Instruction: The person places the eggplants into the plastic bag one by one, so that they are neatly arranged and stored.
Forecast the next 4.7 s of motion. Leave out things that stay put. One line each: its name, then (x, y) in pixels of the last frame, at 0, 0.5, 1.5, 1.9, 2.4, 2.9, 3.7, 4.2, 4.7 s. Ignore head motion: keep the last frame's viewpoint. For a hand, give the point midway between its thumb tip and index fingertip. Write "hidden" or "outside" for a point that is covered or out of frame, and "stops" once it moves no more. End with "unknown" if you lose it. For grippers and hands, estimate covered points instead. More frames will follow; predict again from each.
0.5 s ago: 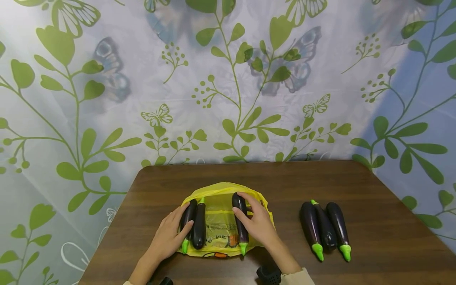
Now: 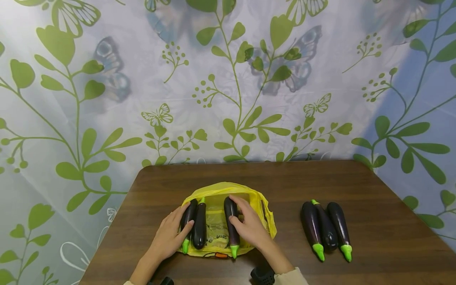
dark purple eggplant with green stem: (232, 225) (226, 223) (218, 220) stops
right hand: (232, 206) (225, 211) (220, 216) (220, 217) (225, 213) (229, 211) (237, 208) (242, 206) (246, 203)

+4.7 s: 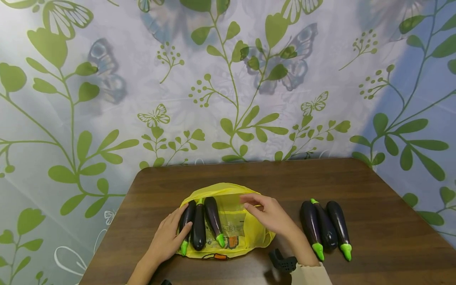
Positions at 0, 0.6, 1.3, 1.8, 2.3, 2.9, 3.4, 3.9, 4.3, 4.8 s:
right hand: (244, 203) (249, 200) (250, 200) (251, 200) (251, 201) (241, 215) (244, 209) (252, 202) (260, 197) (268, 194)

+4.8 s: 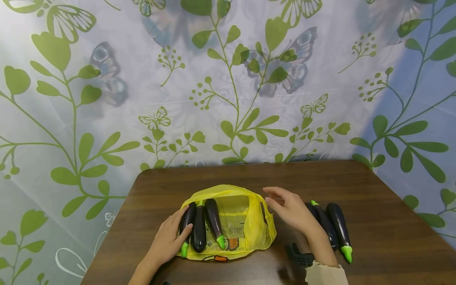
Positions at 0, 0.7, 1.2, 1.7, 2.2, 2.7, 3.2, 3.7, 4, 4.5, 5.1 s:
dark purple eggplant with green stem: (311, 213) (311, 213) (311, 213) (311, 213) (311, 213) (311, 213) (311, 213) (312, 233) (309, 234) (303, 236) (301, 235)
right hand: (268, 195) (277, 195) (284, 194) (289, 197) (291, 200) (298, 200) (298, 201) (298, 205) (297, 208) (294, 211) (293, 208)

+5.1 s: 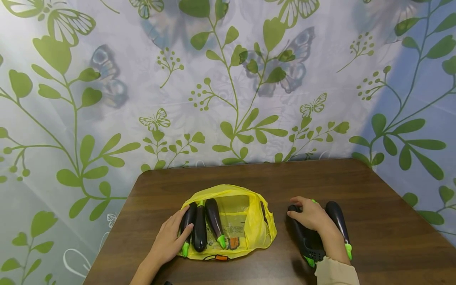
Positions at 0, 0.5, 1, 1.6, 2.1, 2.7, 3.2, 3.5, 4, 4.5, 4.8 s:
dark purple eggplant with green stem: (299, 232) (295, 231) (293, 229) (290, 228) (285, 232) stops
right hand: (293, 207) (291, 205) (289, 203) (285, 203) (278, 208) (277, 208) (277, 208) stops

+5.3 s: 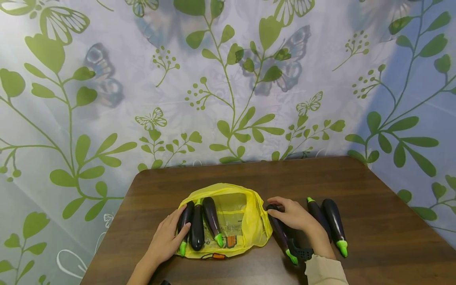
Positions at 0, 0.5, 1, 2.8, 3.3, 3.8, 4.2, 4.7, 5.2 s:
dark purple eggplant with green stem: (279, 231) (276, 227) (271, 224) (256, 207) (253, 210) (251, 212) (251, 207) (248, 205) (246, 206)
right hand: (271, 207) (271, 201) (269, 198) (268, 195) (267, 200) (265, 201) (265, 200) (263, 202) (258, 206)

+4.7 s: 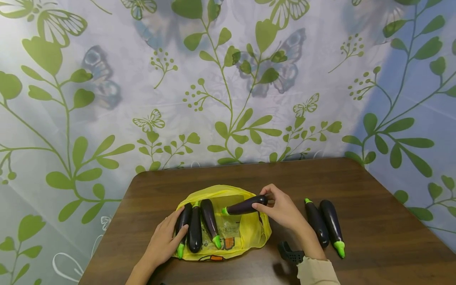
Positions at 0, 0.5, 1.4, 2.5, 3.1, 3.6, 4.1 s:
dark purple eggplant with green stem: (246, 206) (243, 207) (237, 215) (231, 222) (228, 224) stops
right hand: (261, 202) (256, 206) (242, 215) (235, 224) stops

